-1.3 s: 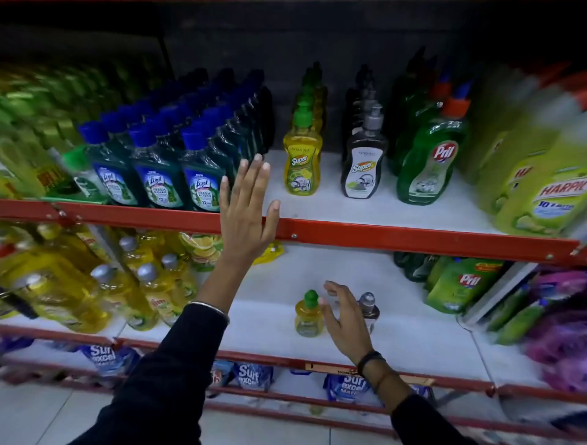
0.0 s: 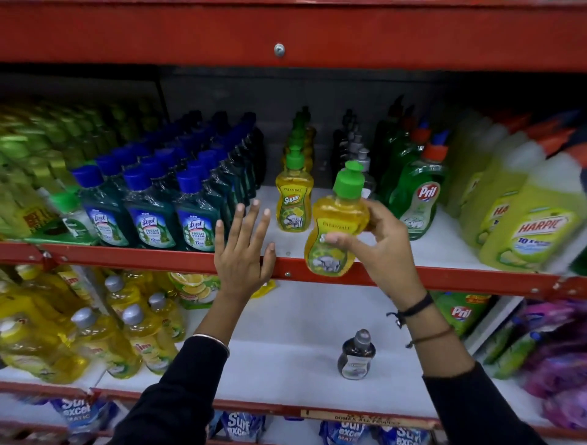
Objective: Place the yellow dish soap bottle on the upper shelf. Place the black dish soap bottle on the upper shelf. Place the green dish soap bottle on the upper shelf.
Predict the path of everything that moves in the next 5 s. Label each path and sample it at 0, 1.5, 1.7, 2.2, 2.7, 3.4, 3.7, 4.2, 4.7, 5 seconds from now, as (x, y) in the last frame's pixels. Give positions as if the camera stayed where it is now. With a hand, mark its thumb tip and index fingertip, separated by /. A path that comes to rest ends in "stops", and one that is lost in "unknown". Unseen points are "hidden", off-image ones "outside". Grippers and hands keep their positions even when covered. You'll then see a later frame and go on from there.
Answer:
yellow dish soap bottle with green cap: (337, 229) (299, 215) stops
black dish soap bottle with grey cap: (357, 358) (357, 358) (361, 357) (368, 329) (384, 209) (359, 220) stops
green Pril dish soap bottle: hidden hidden hidden hidden hidden hidden outside outside outside (583, 224)
left hand: (270, 235)/(262, 202) (267, 236)/(261, 205) (268, 237)/(260, 206) (267, 237)/(261, 205) (266, 237)/(260, 205) (269, 234)/(258, 202) (338, 236)/(332, 200) (341, 234)/(331, 198) stops
right hand: (327, 233)/(340, 201) (357, 357)/(371, 321) (355, 368)/(357, 340) (355, 333)/(360, 309) (376, 207)/(392, 188) (361, 222)/(379, 201) (514, 222)/(535, 212) outside outside (515, 210)/outside

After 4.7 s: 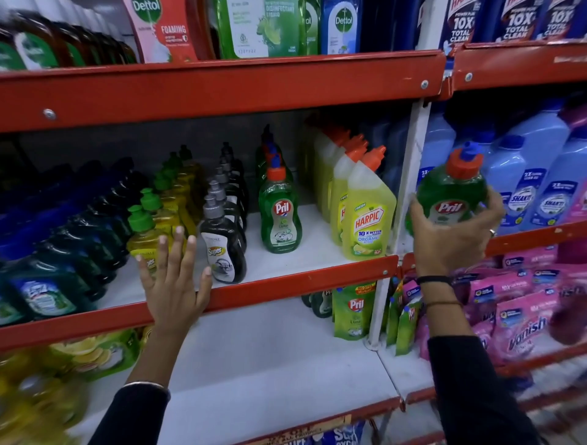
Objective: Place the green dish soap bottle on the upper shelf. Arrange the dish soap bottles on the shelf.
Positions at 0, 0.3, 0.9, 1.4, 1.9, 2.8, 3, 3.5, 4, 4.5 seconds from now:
yellow dish soap bottle with green cap: (148, 248) (148, 248) (148, 248) (148, 248) (148, 248) (148, 248) (148, 248) (148, 248) (148, 248) (142, 261)
green Pril dish soap bottle: (449, 204) (344, 218) (271, 229) (273, 230) (279, 229) (284, 229) stops
left hand: (204, 262)/(185, 231) (203, 262)/(183, 231) (204, 266)/(188, 234) (271, 258)/(263, 227) (252, 233)/(251, 210) (184, 255)/(191, 231) (186, 234)/(200, 223) (166, 247)/(188, 223) (145, 270)/(166, 242) (65, 271)/(123, 237)
right hand: (417, 191)/(489, 188) (316, 214)/(379, 199) (250, 225)/(302, 208) (328, 226)/(312, 221) (329, 226)/(298, 218) (251, 267)/(247, 239) (234, 252)/(236, 230) (244, 235)/(230, 228) (233, 262)/(228, 246) (155, 251)/(168, 241)

